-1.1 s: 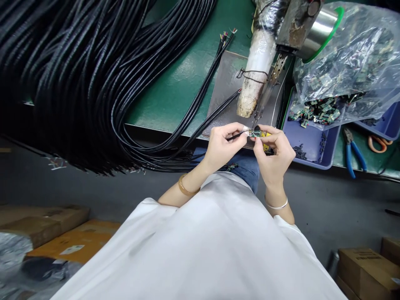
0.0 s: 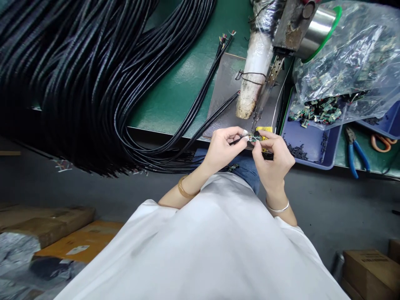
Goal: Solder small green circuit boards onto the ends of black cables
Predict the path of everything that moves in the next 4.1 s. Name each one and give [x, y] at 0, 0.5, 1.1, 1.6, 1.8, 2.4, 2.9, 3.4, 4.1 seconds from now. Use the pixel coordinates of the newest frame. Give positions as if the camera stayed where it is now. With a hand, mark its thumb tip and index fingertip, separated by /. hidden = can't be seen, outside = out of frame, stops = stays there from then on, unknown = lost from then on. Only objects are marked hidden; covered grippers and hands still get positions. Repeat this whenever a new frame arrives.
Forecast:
black cable: [235, 142] [229, 149] [230, 150] [233, 147] [234, 143] [233, 142] [233, 143] [232, 148] [234, 178]
small green circuit board: [255, 138] [251, 143] [254, 147] [253, 142] [253, 138] [254, 137] [255, 137] [256, 144] [260, 182]
thin silver solder wire: [277, 103] [272, 107] [271, 114] [273, 108] [272, 106] [271, 104] [275, 105] [280, 111] [283, 114]
left hand: [249, 139]/[248, 141] [250, 146]/[247, 145] [252, 149]/[245, 147] [249, 144]/[251, 143] [250, 140]/[253, 137] [247, 138]/[251, 133] [247, 139]/[252, 134] [245, 147]/[246, 142] [250, 182]/[249, 185]
right hand: [257, 143]/[258, 147] [257, 144]/[258, 148] [276, 149]/[280, 144] [258, 146]/[258, 149] [259, 142]/[259, 144] [258, 140]/[256, 144] [257, 143]/[256, 147] [286, 142]/[284, 142] [287, 135]/[289, 135]

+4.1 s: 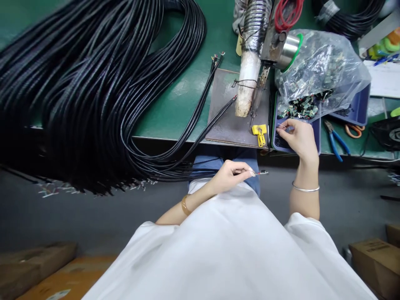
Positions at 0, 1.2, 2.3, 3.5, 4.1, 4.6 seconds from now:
black cable: [239, 173] [244, 149] [233, 148] [234, 134] stops
small green circuit board: [262, 172] [260, 138] [254, 142] [254, 128] [252, 131] [254, 128]
thin silver solder wire: [276, 104] [276, 104] [268, 111] [264, 102] [268, 103] [265, 100]
left hand: [254, 174]/[253, 178] [253, 145]/[247, 149] [251, 142]/[247, 147] [250, 130]/[246, 133] stops
right hand: [279, 131]/[280, 131] [260, 143]/[256, 149] [277, 140]/[276, 130] [256, 134]/[255, 137] [255, 139]/[256, 141] [255, 135]/[255, 137]

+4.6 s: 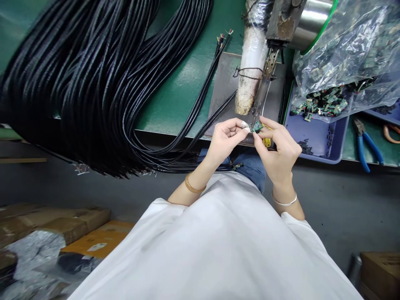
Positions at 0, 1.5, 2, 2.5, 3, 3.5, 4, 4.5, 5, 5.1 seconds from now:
black cable: [213, 117] [213, 117] [213, 117] [211, 126] [193, 78] [241, 148] [239, 143] [238, 147] stops
small green circuit board: hidden hidden hidden hidden hidden [275, 148] [257, 143] [267, 136] [261, 141] [260, 141]
thin silver solder wire: [267, 97] [279, 109] [282, 108] [299, 96] [298, 80] [269, 106] stops
left hand: [253, 129]/[246, 132] [208, 153]/[208, 147] [215, 151]/[211, 144] [205, 144]/[202, 139] [196, 91]/[194, 92] [256, 153]/[253, 148] [256, 144]/[250, 146] [256, 146]/[252, 148] [257, 152]/[252, 152] [256, 151]/[252, 151]
right hand: [257, 136]/[257, 139] [319, 135]/[319, 142] [319, 138]/[321, 143] [312, 133]/[314, 125] [301, 125]/[306, 127] [279, 144]/[287, 148] [255, 153]/[255, 154] [270, 146]/[271, 145] [270, 147]/[271, 149] [266, 149]/[267, 150]

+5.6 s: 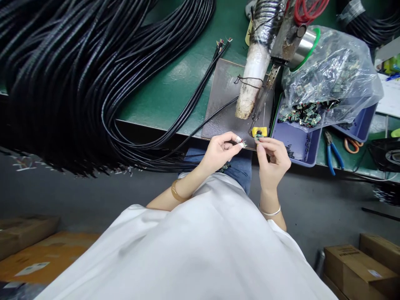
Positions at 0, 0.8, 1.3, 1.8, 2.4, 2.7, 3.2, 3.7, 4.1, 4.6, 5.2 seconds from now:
black cable: [230, 145] [231, 141] [231, 139] [233, 135] [233, 135] [233, 137] [234, 134] [232, 138] [233, 148] [232, 151] [234, 151]
small green circuit board: [259, 137] [253, 141] [252, 138] [254, 131] [254, 130] [253, 131] [254, 127] [252, 132] [258, 143] [254, 147] [254, 147]
thin silver solder wire: [264, 111] [264, 111] [264, 111] [264, 111] [264, 111] [264, 111] [264, 111] [264, 111] [264, 111] [269, 116] [274, 121]
left hand: [246, 146]/[241, 146] [247, 142]/[242, 142] [248, 137]/[242, 140] [251, 132]/[245, 137] [250, 133]/[245, 138] [248, 134]/[244, 138] [249, 133]/[246, 134] [246, 137]/[244, 139] [249, 148]/[246, 146] [249, 153]/[249, 150] [248, 152]/[249, 151]
right hand: [259, 147]/[258, 145] [257, 150]/[256, 148] [253, 149]/[253, 148] [252, 143]/[251, 141] [251, 143]/[248, 142] [252, 143]/[249, 142] [252, 140]/[250, 138] [253, 144]/[252, 144] [263, 141]/[265, 144] unknown

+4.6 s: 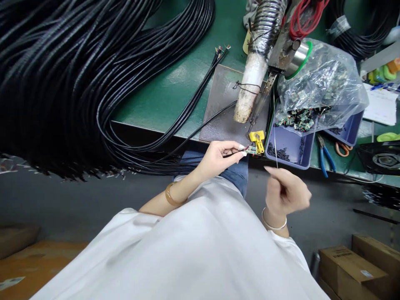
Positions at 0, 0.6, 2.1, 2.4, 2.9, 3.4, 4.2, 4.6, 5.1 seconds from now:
black cable: [230, 153] [232, 154] [230, 156] [228, 152] [230, 152] [229, 151] [232, 136] stops
small green circuit board: [252, 150] [251, 150] [246, 153] [247, 150] [252, 153] [250, 152] [251, 135] stops
thin silver solder wire: [266, 120] [270, 125] [269, 127] [268, 127] [272, 122] [265, 122] [269, 112] stops
left hand: [247, 156]/[247, 153] [245, 155]/[247, 154] [247, 157]/[241, 158] [248, 153]/[241, 153] [247, 155]/[241, 154] [244, 154]/[240, 157] [244, 136]/[243, 139] stops

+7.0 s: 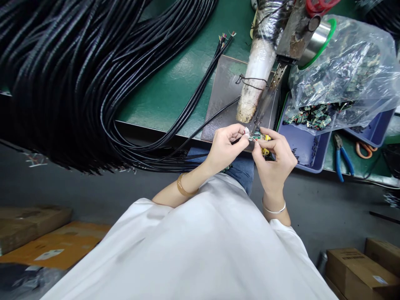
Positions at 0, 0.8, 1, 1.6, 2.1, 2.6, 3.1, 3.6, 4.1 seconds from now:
thin silver solder wire: [277, 108] [278, 115] [280, 117] [278, 111] [278, 108] [279, 109] [275, 108] stops
left hand: [249, 137]/[247, 140] [247, 145]/[245, 147] [246, 145]/[244, 146] [247, 143]/[246, 144] [248, 138]/[247, 140] [247, 139]/[246, 141] stops
right hand: [257, 144]/[257, 147] [281, 149]/[283, 149] [293, 155]/[300, 149] [258, 148]/[257, 151] [259, 145]/[259, 148] [259, 147]/[259, 151] [259, 146]/[257, 149] stops

